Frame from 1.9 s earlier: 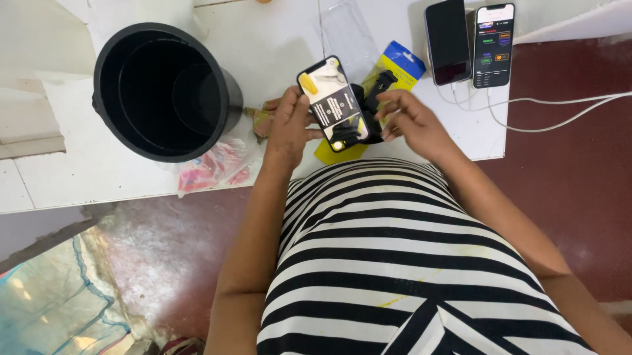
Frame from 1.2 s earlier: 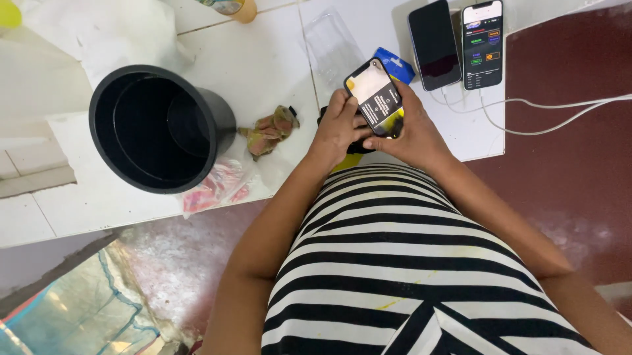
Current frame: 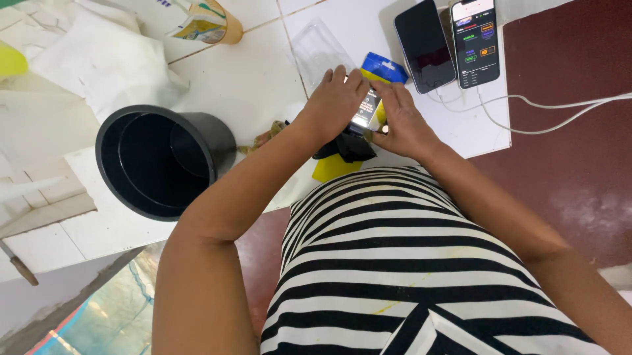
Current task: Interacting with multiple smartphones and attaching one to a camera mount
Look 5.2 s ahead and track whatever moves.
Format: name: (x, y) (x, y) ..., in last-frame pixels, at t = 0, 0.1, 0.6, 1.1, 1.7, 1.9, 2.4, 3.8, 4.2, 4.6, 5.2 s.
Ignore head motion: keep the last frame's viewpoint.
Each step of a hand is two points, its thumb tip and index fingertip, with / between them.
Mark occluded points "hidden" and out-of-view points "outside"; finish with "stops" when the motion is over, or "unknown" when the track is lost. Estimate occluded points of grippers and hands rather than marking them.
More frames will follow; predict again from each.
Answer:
smartphone with lit instruction screen: (361, 106) (362, 107) (360, 110) (360, 111) (334, 104) (334, 106) (355, 116) (365, 125) stops
left hand: (349, 101)/(364, 79) (351, 96)/(361, 82) (348, 99)/(359, 89) (342, 101)/(354, 86) (302, 117)/(321, 77) (302, 120)/(320, 83) (327, 124)/(347, 98) (340, 121)/(373, 86) (340, 120)/(367, 85) (342, 122)/(369, 92) (346, 117)/(361, 99)
right hand: (369, 134)/(372, 82) (372, 135)/(371, 81) (372, 139)/(373, 83) (380, 92)/(365, 81) (377, 90)/(364, 84) (376, 92)/(364, 85) (375, 94)/(366, 87) (373, 98)/(376, 100) (376, 92)/(366, 91) (375, 89)/(373, 94) (371, 97)/(368, 99)

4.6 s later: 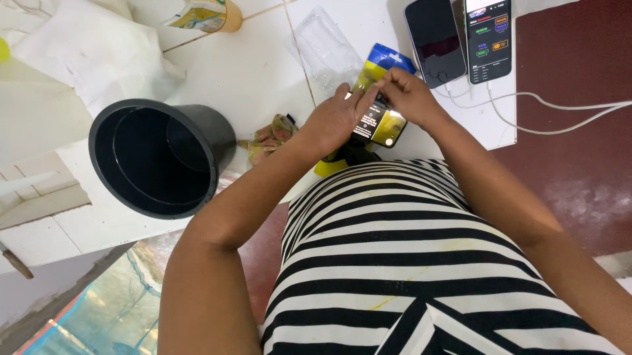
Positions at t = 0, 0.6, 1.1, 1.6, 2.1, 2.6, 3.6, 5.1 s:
smartphone with lit instruction screen: (371, 120) (370, 120) (375, 130) (397, 159) (460, 217) (583, 299) outside outside
black phone mount with strap: (357, 151) (357, 150) (364, 159) (386, 192) (442, 242) (556, 313) outside outside
left hand: (347, 117)/(376, 87) (351, 113)/(368, 94) (355, 124)/(372, 107) (375, 154)/(396, 138) (441, 208)/(470, 197) (582, 296)/(614, 294) outside outside
right hand: (382, 83)/(379, 88) (377, 91)/(375, 94) (382, 98)/(381, 102) (412, 126)/(404, 121) (480, 192)/(473, 184) (606, 278)/(600, 274) outside outside

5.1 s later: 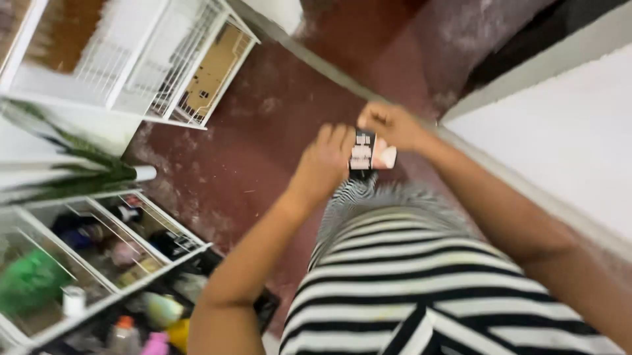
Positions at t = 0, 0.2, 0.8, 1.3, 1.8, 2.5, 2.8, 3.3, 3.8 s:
smartphone with lit instruction screen: (362, 152) (368, 81) outside outside outside outside outside outside outside
black phone mount with strap: (360, 175) (359, 103) outside outside outside outside outside outside outside
left hand: (343, 157)/(352, 130) (346, 95)/(363, 55) outside outside outside outside outside outside outside
right hand: (357, 121)/(360, 124) (364, 50)/(358, 52) outside outside outside outside outside outside outside

